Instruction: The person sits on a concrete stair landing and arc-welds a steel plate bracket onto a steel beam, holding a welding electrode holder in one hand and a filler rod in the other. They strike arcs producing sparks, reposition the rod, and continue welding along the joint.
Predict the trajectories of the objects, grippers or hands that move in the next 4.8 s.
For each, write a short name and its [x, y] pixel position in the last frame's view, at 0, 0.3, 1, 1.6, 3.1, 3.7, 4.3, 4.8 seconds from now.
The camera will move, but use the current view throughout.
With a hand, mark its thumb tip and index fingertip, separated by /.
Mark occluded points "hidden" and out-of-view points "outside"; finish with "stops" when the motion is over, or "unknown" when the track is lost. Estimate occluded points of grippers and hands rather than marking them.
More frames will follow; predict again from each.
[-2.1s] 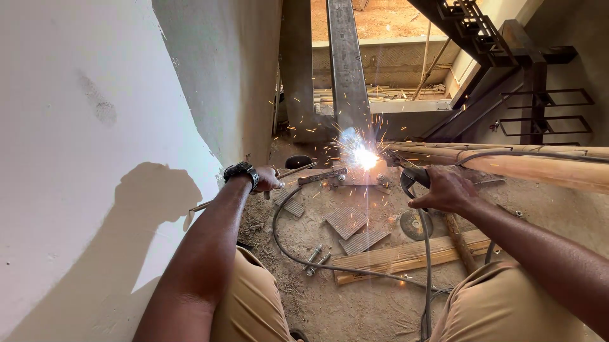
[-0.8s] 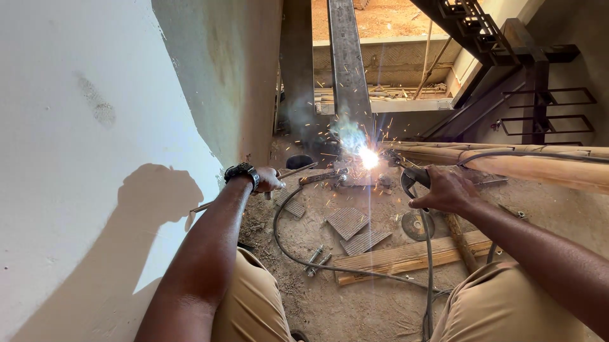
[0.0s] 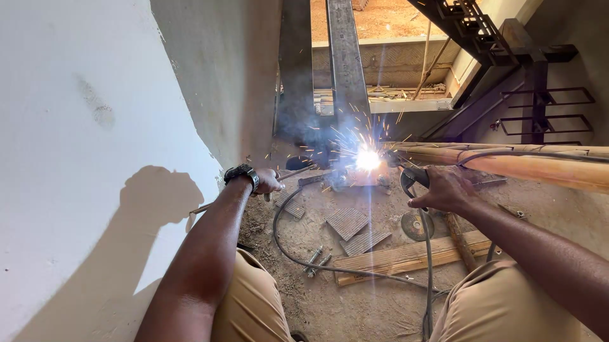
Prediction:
right hand: [411, 207]/[426, 182] [412, 207]/[424, 182] [415, 208]/[429, 177] [415, 207]/[427, 173] [415, 208]/[427, 178] [415, 208]/[428, 181] [412, 203]/[425, 166] [413, 207]/[429, 177]

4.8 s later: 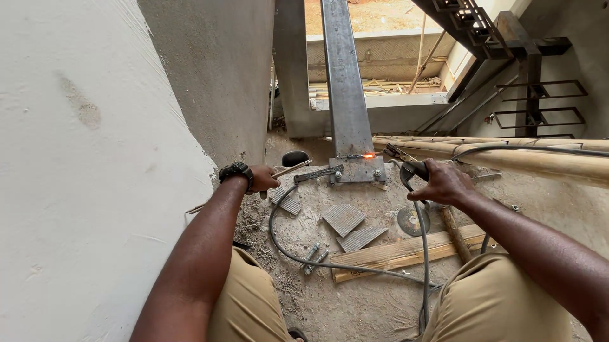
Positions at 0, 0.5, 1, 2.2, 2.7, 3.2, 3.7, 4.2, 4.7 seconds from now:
black welding electrode holder: [414, 167] [414, 170] [412, 169] [412, 169] [413, 171] [412, 170] [412, 170] [439, 149] [514, 133]
bunch of thin welding rods: [266, 180] [265, 180] [264, 180] [266, 180] [266, 181] [265, 180] [266, 181] [271, 154] [267, 118]
left hand: [278, 183]/[274, 187] [280, 184]/[272, 186] [277, 185]/[266, 187] [279, 184]/[267, 189] [280, 184]/[267, 191] [278, 185]/[266, 191] [279, 186]/[267, 191] [278, 157]/[272, 160] [273, 118]/[274, 127]
right hand: [409, 200]/[425, 170] [410, 202]/[426, 174] [408, 202]/[423, 173] [408, 202]/[423, 173] [407, 201]/[421, 172] [407, 201]/[424, 176] [407, 201]/[421, 176] [424, 179]/[449, 153] [485, 166]/[523, 129]

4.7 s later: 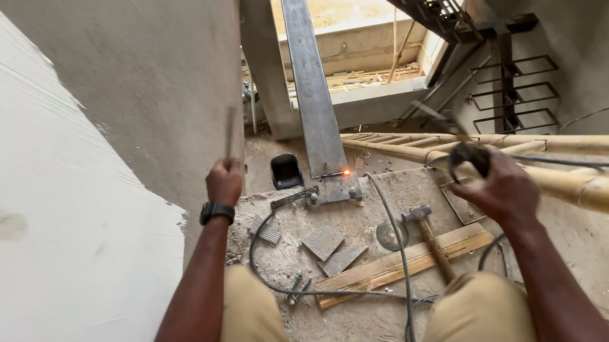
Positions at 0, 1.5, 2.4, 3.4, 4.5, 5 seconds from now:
black welding electrode holder: [470, 154] [465, 155] [419, 138] [397, 160] [401, 161] [408, 149]
bunch of thin welding rods: [228, 157] [297, 160] [322, 116] stops
left hand: [234, 157]/[237, 164] [310, 168]/[297, 172] [336, 123]/[318, 127] [337, 124]/[322, 128] stops
right hand: [445, 189]/[478, 149] [462, 175]/[478, 149] [411, 147]/[426, 139] [395, 171]/[402, 158] [399, 175]/[405, 159] [409, 156]/[410, 148]

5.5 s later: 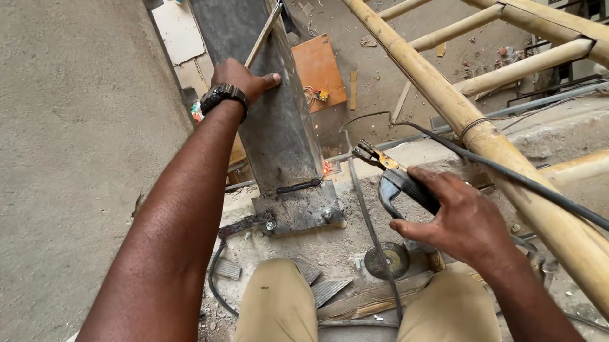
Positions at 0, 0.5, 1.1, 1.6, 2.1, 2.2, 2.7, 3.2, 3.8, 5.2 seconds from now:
black welding electrode holder: [402, 183] [399, 190] [396, 187] [399, 185] [400, 183] [400, 183] [414, 175] [399, 186] stops
right hand: [395, 229]/[415, 169] [391, 235]/[408, 174] [389, 230]/[407, 171] [390, 226]/[409, 170] [391, 223]/[413, 172] [391, 222]/[414, 172] [400, 222]/[429, 164] [390, 227]/[412, 171] stops

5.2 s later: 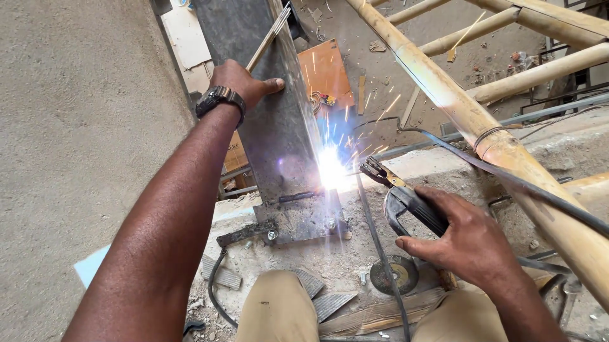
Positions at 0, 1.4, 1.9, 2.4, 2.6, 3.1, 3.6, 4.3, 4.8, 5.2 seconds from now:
black welding electrode holder: [407, 199] [464, 183] [346, 182] [233, 181] [189, 180] [204, 188] [206, 187] [220, 169] [199, 188] [209, 209]
bunch of thin welding rods: [249, 67] [207, 118] [183, 218] [185, 215] [185, 218] stops
left hand: [282, 86]/[249, 89] [220, 121]/[220, 133] [186, 211]/[183, 209] [189, 209]/[183, 203] [189, 211]/[184, 205] stops
right hand: [399, 242]/[423, 186] [447, 224]/[462, 184] unknown

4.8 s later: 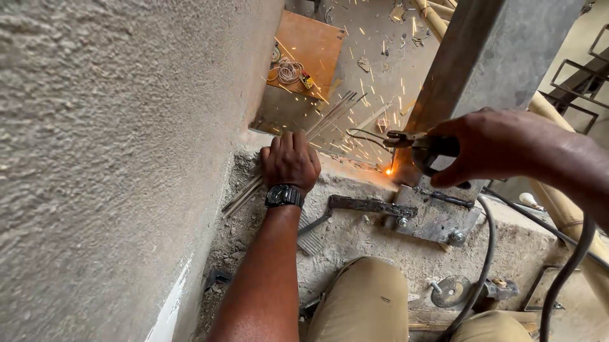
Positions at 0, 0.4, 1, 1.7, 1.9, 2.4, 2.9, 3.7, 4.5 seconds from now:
black welding electrode holder: [430, 148] [420, 175] [432, 153] [421, 147] [418, 154] [423, 159] [425, 158] [420, 151] [421, 157]
right hand: [435, 187]/[424, 153] [443, 210]/[407, 164] [440, 154]/[439, 145] [437, 190]/[415, 140] [431, 202]/[413, 147] [442, 208]/[429, 174] [441, 205]/[429, 171] [430, 197]/[412, 150] [441, 203]/[427, 159]

